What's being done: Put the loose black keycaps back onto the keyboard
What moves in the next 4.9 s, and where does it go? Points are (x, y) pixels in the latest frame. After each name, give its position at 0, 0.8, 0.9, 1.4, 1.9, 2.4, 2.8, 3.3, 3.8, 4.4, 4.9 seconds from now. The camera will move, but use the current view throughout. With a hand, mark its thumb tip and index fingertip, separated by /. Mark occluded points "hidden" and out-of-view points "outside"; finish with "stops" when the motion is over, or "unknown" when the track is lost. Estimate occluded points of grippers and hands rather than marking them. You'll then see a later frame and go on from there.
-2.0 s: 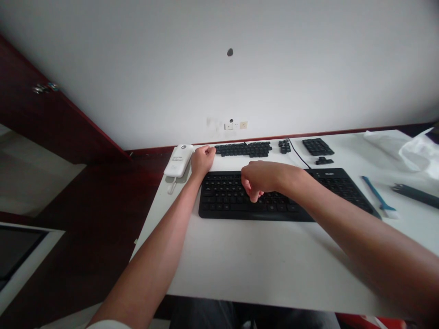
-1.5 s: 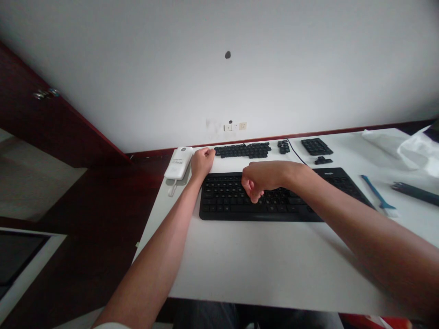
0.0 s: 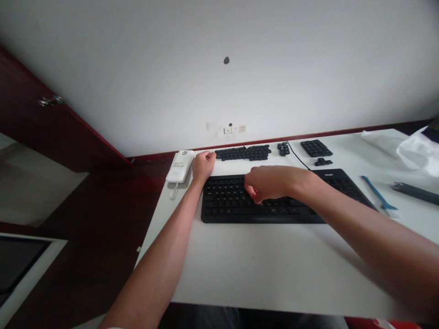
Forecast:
black keycap: hidden (252, 159) (252, 159) (252, 159) (251, 159) (250, 163) (250, 164) (249, 165) (248, 174) (259, 200) (259, 201)
right hand: (260, 201)/(257, 201) (259, 200)/(255, 200) (259, 200)/(255, 201) (269, 151)/(253, 152) (264, 156)/(251, 157) (259, 159)/(250, 163) (251, 161)/(248, 162) (252, 164)/(246, 165) (252, 176)/(246, 175) (268, 200)/(259, 203) (266, 205)/(259, 203)

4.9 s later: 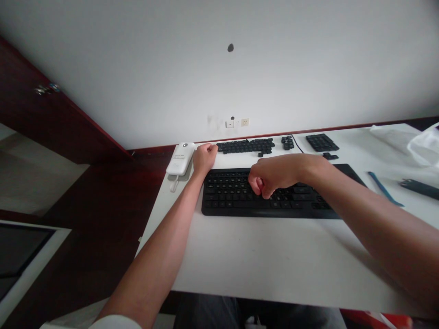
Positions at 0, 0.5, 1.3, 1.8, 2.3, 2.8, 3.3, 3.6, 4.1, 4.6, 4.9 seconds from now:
right hand: (269, 198)/(261, 197) (272, 194)/(261, 197) (269, 200)/(261, 196) (267, 200)/(259, 187) (267, 200)/(260, 188) (268, 200)/(263, 188) (271, 187)/(270, 180) (271, 198)/(265, 190) (264, 170)/(262, 167) (269, 151)/(260, 155) (269, 152)/(260, 157)

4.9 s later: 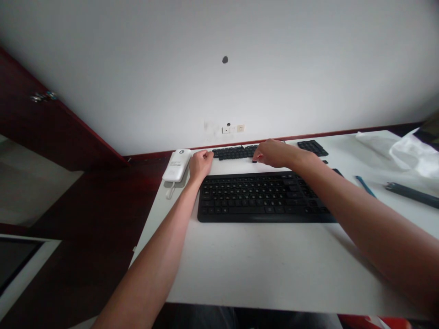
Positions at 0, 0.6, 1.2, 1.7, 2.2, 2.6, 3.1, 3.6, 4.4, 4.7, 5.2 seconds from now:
black keycap: (254, 161) (254, 163) (248, 171) (256, 186) (262, 198) hidden hidden hidden hidden hidden hidden
right hand: (263, 158)/(255, 162) (258, 159)/(251, 161) (251, 172)/(246, 171) (262, 190)/(254, 187) (274, 202)/(263, 201) (273, 201)/(259, 200) (271, 203)/(261, 200) (272, 202)/(259, 192) (269, 203)/(258, 192) (262, 181)/(256, 180) (270, 155)/(258, 156)

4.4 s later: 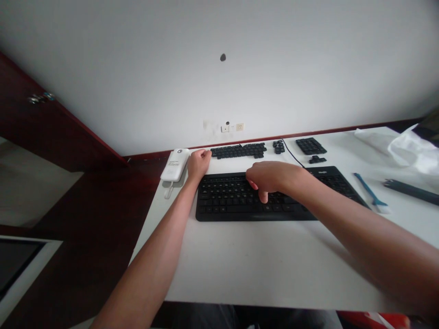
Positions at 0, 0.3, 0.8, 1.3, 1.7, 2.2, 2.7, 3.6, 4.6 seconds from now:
black keycap: hidden hidden (256, 156) (257, 160) (257, 161) (250, 166) (248, 176) hidden hidden
right hand: (267, 201)/(256, 191) (259, 179)/(254, 179) (268, 154)/(256, 155) (266, 158)/(256, 161) (264, 160)/(253, 161) (252, 167)/(250, 167) (254, 180)/(248, 175) (275, 198)/(263, 195) (281, 195)/(268, 200)

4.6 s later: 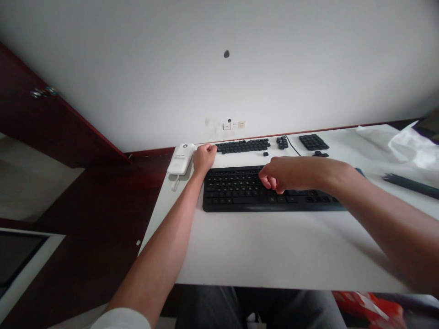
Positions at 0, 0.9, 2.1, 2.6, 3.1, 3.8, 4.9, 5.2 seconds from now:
black keycap: (265, 154) (265, 154) (265, 154) (265, 154) (265, 154) (266, 157) (282, 192) (280, 190)
right hand: (286, 187)/(273, 192) (282, 188)/(271, 192) (278, 195)/(270, 182) (278, 195)/(274, 183) (272, 152)/(265, 152) (267, 159)/(263, 160) (289, 194)/(279, 194) (288, 193)/(279, 192)

